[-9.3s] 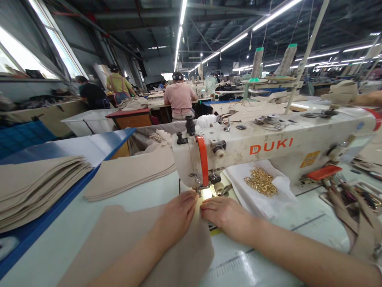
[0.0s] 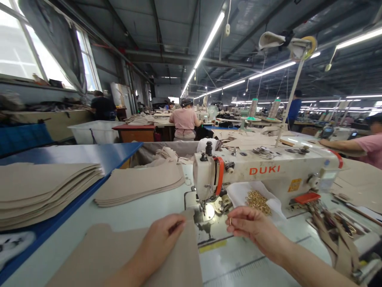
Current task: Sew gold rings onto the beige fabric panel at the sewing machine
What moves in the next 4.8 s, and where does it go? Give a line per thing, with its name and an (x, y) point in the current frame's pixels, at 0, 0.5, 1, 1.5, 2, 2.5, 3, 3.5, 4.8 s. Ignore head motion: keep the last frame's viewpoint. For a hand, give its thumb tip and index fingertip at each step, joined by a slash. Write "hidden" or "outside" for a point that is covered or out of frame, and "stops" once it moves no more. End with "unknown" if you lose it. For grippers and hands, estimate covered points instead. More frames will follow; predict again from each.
small gold ring: (230, 221) (202, 229) (200, 229) (196, 223) (196, 225) (195, 229) (192, 231) (192, 235) (196, 231)
short beige fabric strip: (189, 221) (194, 231) (196, 229) (194, 226) (194, 228) (194, 232) (192, 234) (188, 237) (194, 233)
left hand: (184, 224)/(187, 227) (190, 233)/(195, 236) (192, 233)/(196, 235) (195, 231)/(197, 234) (196, 230)/(194, 237) (197, 233)/(193, 244) (195, 229)/(186, 234) (195, 235)/(191, 235) (191, 237)/(188, 236)
right hand: (231, 220)/(230, 219) (209, 239)/(206, 228) (202, 234)/(202, 228) (196, 226)/(195, 226) (198, 226)/(196, 229) (197, 231)/(195, 229) (189, 235)/(195, 232) (192, 233)/(194, 236) (196, 232)/(199, 238)

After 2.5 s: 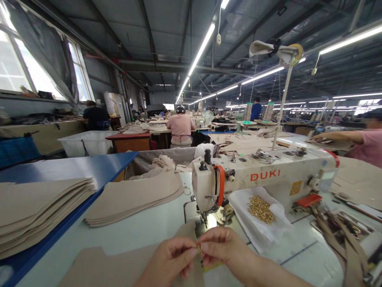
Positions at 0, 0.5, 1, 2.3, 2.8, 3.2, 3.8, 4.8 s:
short beige fabric strip: (198, 249) (195, 252) (191, 255) (197, 250) (198, 250) (198, 251) (198, 253) hidden
left hand: (201, 251)/(197, 262) (198, 246)/(189, 251) (199, 253)/(194, 252) (194, 255)/(190, 255) (192, 255)/(192, 254) (196, 254)/(198, 251) (197, 256)/(199, 264) (199, 246)/(202, 250)
right hand: (201, 248)/(198, 246) (192, 253)/(198, 249) (195, 251)/(197, 253) (199, 249)/(203, 255) (201, 252)/(202, 247) (201, 249)/(202, 258) (205, 255)/(202, 263) unknown

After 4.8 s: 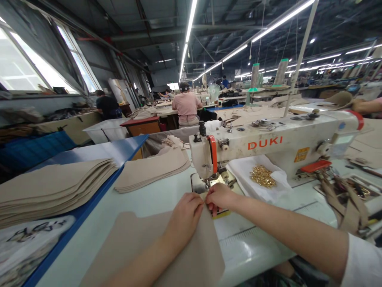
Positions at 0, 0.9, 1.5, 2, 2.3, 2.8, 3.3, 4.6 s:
beige fabric panel: (152, 250) (152, 250) (152, 250) (158, 246) (157, 246) (158, 245) (157, 245) (166, 229)
left hand: (200, 205)/(204, 208) (202, 204)/(205, 209) (203, 203)/(205, 209) (203, 203)/(205, 209) (204, 203)/(206, 208) (207, 202)/(207, 207) (206, 202)/(207, 207) (208, 191)/(212, 192)

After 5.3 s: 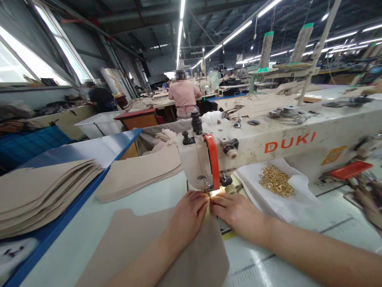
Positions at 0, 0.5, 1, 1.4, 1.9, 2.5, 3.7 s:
beige fabric panel: (155, 250) (155, 250) (153, 262) (152, 258) (154, 256) (154, 254) outside
left hand: (208, 201)/(213, 202) (208, 201)/(212, 202) (206, 206)/(211, 201) (205, 207)/(211, 202) (205, 204)/(209, 199) (204, 204)/(210, 199) (187, 231)/(194, 234)
right hand: (217, 216)/(214, 214) (216, 217)/(214, 214) (217, 226)/(215, 222) (217, 225)/(215, 222) (217, 223)/(214, 219) (217, 222)/(213, 218) (201, 257)/(198, 264)

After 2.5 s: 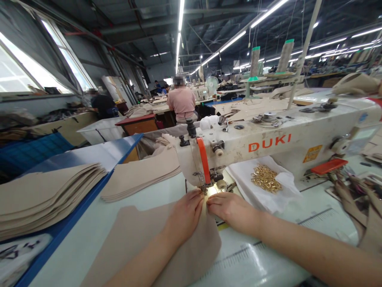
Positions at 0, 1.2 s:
beige fabric panel: (155, 245) (128, 278)
left hand: (200, 200)/(206, 196) (185, 225)/(191, 227)
right hand: (212, 216)/(209, 213) (197, 247)/(194, 253)

